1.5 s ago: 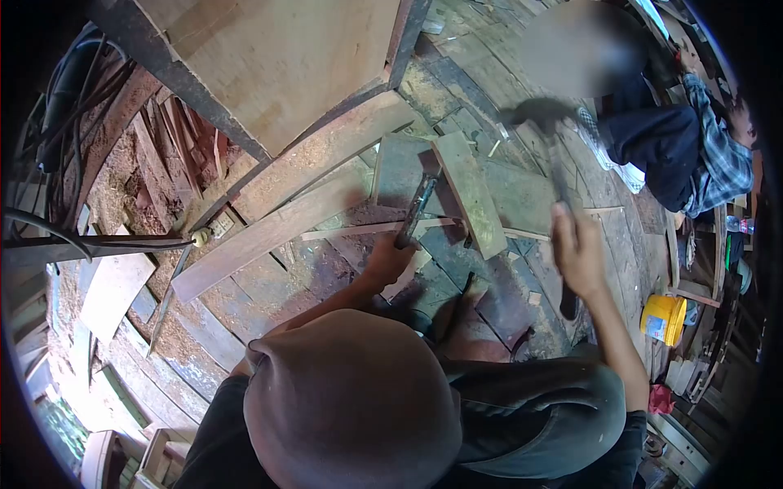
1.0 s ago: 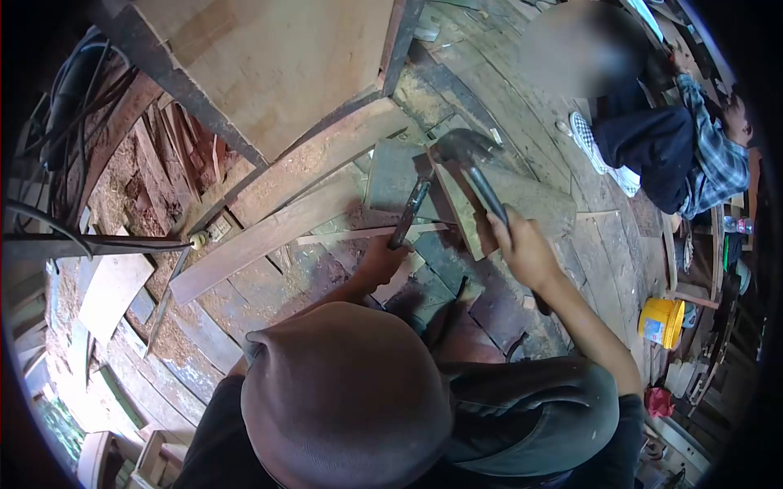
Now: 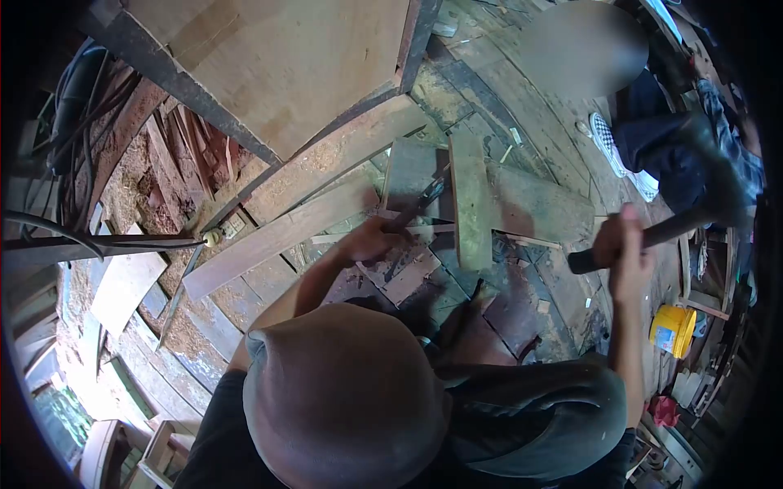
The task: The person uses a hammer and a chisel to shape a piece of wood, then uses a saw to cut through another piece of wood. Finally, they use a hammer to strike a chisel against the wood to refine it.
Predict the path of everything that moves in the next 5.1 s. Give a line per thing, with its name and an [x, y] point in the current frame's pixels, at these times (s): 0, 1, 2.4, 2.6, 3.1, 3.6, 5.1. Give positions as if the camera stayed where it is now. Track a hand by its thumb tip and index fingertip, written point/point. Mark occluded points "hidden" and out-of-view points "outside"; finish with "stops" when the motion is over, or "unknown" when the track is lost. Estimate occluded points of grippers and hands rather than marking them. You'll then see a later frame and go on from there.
claw hammer with black handle: [675, 226] [523, 247] [632, 167] [599, 218] [535, 224] [532, 235] [532, 235]
hatchet with wooden handle: [420, 204] [413, 199] [432, 202] [432, 202] [421, 206] [419, 199] [440, 193]
short wooden block: [471, 202] [462, 213] outside outside hidden hidden [540, 99]
left hand: [401, 237]/[407, 239] [377, 235]/[389, 235] [374, 237]/[403, 212] [375, 237]/[407, 209] [379, 235]/[384, 223] [381, 227]/[365, 194] [507, 69]/[496, 78]
right hand: [626, 208]/[616, 237] [514, 265]/[507, 272] [606, 217]/[603, 238] [582, 252]/[579, 269] [537, 259]/[548, 260] [566, 197]/[573, 192] [556, 175]/[565, 169]

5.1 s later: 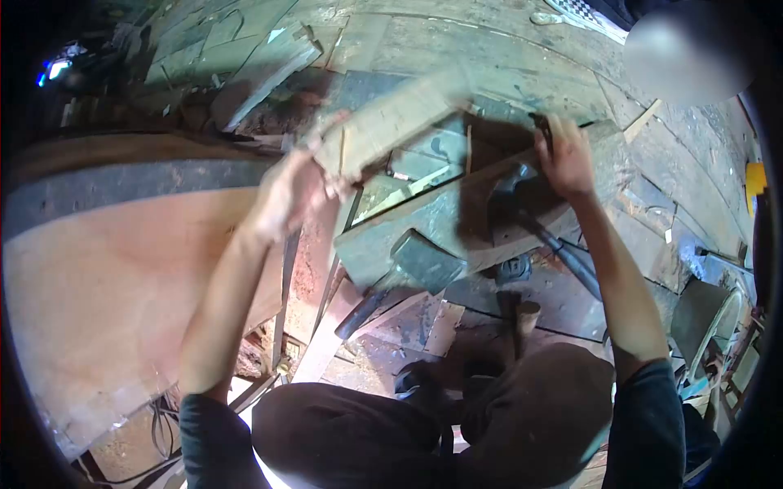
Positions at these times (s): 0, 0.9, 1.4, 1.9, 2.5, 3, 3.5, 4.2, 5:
claw hammer with black handle: [547, 238] [547, 238] [547, 238] [547, 238] [547, 238] [547, 238] [543, 233] [550, 205] [550, 204]
hatchet with wooden handle: [401, 279] [401, 279] [398, 271] [366, 287] [343, 308] [321, 306] [364, 300] [377, 304] [337, 314]
short wooden block: [391, 122] [402, 370] [496, 329] [435, 309] [408, 300] [388, 270] [374, 263] stops
left hand: [316, 134]/[345, 118] [332, 362]/[349, 319] [382, 329]/[342, 281] [344, 334]/[305, 301] [324, 356]/[283, 326] [314, 362]/[258, 342] [346, 352]/[309, 326] [350, 361]/[341, 343] [327, 380]/[313, 350]
right hand: [540, 134]/[547, 114] [432, 386]/[436, 360] [522, 316]/[500, 315] [461, 318]/[446, 319] [448, 314]/[439, 293] [433, 288]/[415, 268] [555, 253]/[567, 233] stops

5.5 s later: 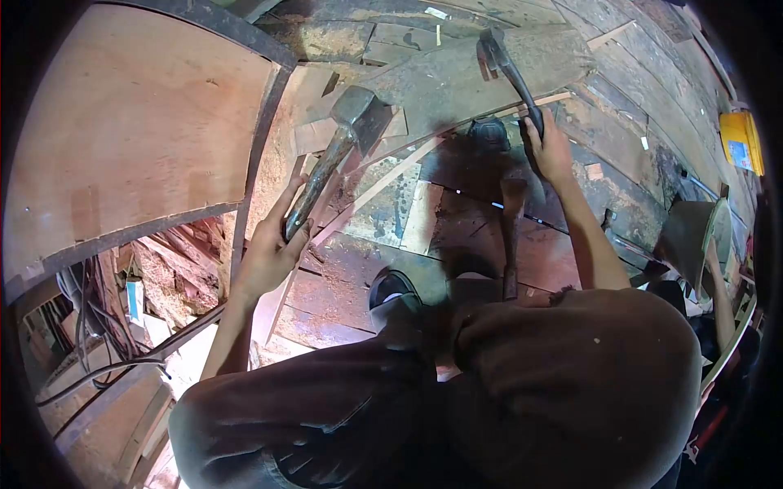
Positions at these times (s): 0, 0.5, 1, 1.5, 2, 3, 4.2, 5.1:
claw hammer with black handle: [521, 89] [521, 88] [629, 116] [477, 118] [445, 115] [525, 105] stops
hatchet with wooden handle: [340, 147] [342, 150] [341, 160] [343, 157] [343, 156] [337, 163] [328, 159] [327, 150]
left hand: [307, 233]/[300, 182] [305, 228]/[300, 179] [307, 227]/[300, 180] [309, 237]/[300, 194] [310, 237]/[303, 195] [314, 234]/[315, 203] [307, 230]/[309, 207] [310, 210]/[312, 193]
right hand: [528, 121]/[538, 109] [528, 121]/[532, 109] [601, 146]/[597, 111] [516, 165]/[529, 156] [509, 158]/[511, 135] [500, 165]/[500, 138] [452, 282]/[435, 257] [490, 306]/[489, 275]

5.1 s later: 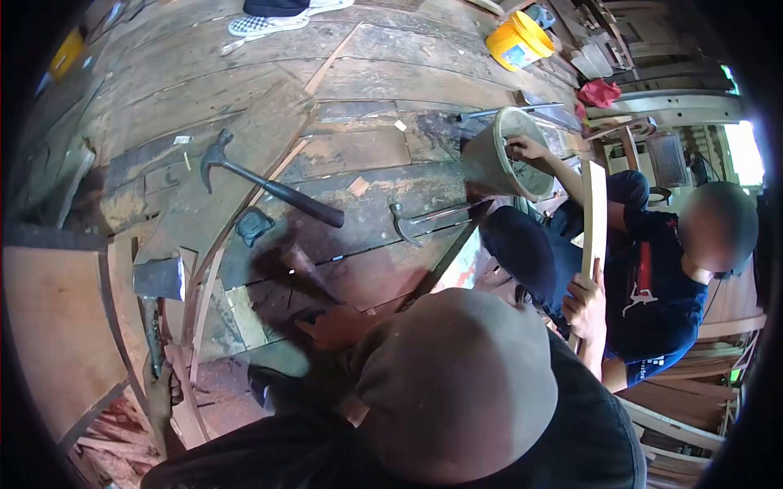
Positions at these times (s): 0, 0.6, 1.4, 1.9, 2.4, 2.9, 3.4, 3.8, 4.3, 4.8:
hatchet with wooden handle: [152, 308] [149, 261] [151, 264] [150, 264] [150, 261] [152, 268] [151, 268] [132, 291] [119, 315] [148, 297]
short wooden block: [179, 300] [179, 300] [179, 300] [179, 300] [179, 300] [179, 300] [179, 300] [205, 289] [197, 289] [168, 275]
left hand: [166, 359]/[162, 346] [160, 312]/[160, 309] [169, 312]/[166, 302] [167, 313]/[163, 302] [166, 312]/[160, 296] [167, 319]/[162, 307] [163, 323]/[153, 307] [149, 345]/[137, 327] [143, 367]/[124, 350] [166, 357]/[145, 332]
right hand: [322, 352]/[308, 331] [551, 240]/[574, 236] [293, 353]/[266, 335] [294, 360]/[282, 346] [356, 416]/[328, 353] [254, 335]/[232, 321] [258, 294]/[244, 281] [251, 302]/[246, 284] [204, 317]/[207, 310] [241, 287]/[236, 287]

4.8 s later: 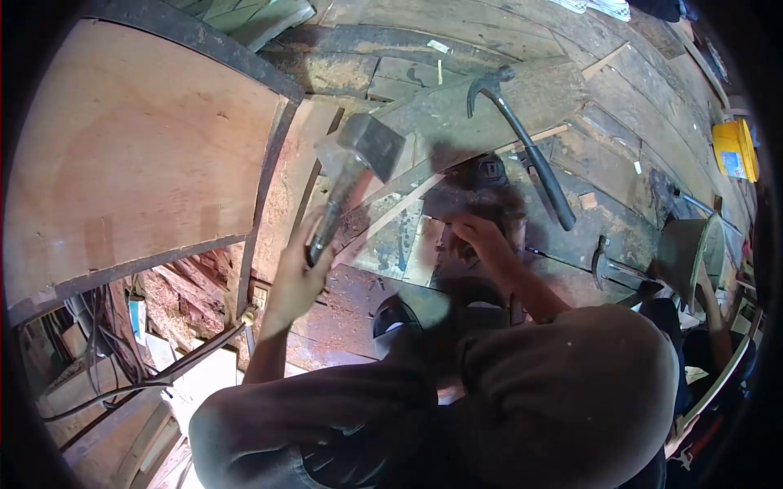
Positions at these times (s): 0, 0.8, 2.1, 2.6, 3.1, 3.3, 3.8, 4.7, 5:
claw hammer with black handle: [520, 134] [520, 134] [520, 134] [520, 134] [520, 134] [520, 134] [520, 134] [532, 119] hidden
hatchet with wooden handle: [350, 177] [353, 190] [354, 185] [362, 192] [361, 189] [367, 188] [366, 179] [371, 183] [373, 182]
right hand: [453, 226]/[443, 222] [412, 246]/[406, 211] [698, 154]/[700, 151] [650, 160]/[657, 150] [453, 220]/[451, 175] [429, 236]/[426, 185] [428, 226]/[431, 169] [540, 181]/[542, 180] unknown

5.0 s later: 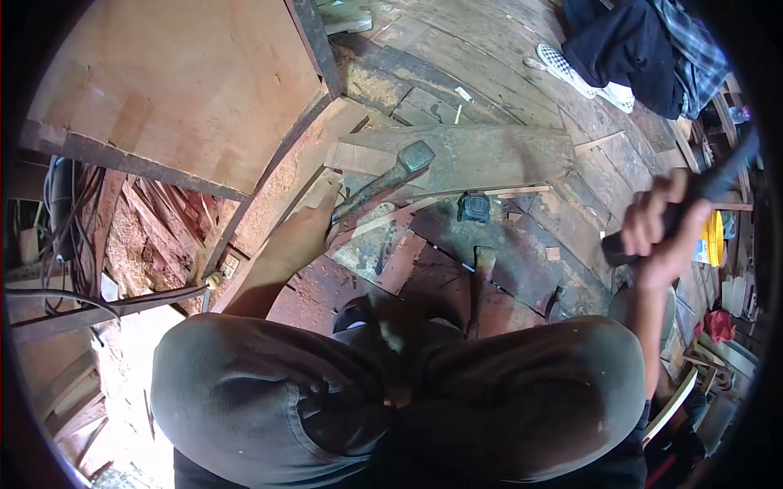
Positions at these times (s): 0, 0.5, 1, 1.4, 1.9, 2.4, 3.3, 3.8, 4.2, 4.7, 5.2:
claw hammer with black handle: [716, 181] [497, 183] [569, 252] [572, 253] [498, 228] [504, 224] [504, 244] [514, 241] hidden [510, 184] [735, 208]
hatchet with wooden handle: [390, 180] [387, 183] [373, 177] [374, 177] [383, 181] [383, 188] [376, 204] [383, 177] [394, 172] stops
left hand: [334, 230]/[333, 186] [331, 229]/[337, 184] [321, 217]/[332, 183] [324, 218]/[334, 186] [333, 225]/[342, 195] [336, 233]/[344, 208] [326, 236]/[335, 218] [329, 213]/[329, 206] [338, 212]/[341, 201] [343, 220]/[341, 209] [337, 216]/[342, 205]
right hand: [692, 200]/[657, 199] [514, 248]/[508, 256] [550, 336]/[538, 316] [562, 333]/[548, 307] [491, 258]/[494, 272] [495, 258]/[496, 266] [493, 271]/[496, 279] [504, 272]/[501, 280] [751, 199]/[725, 173] [519, 241]/[521, 234] [672, 205]/[662, 175]

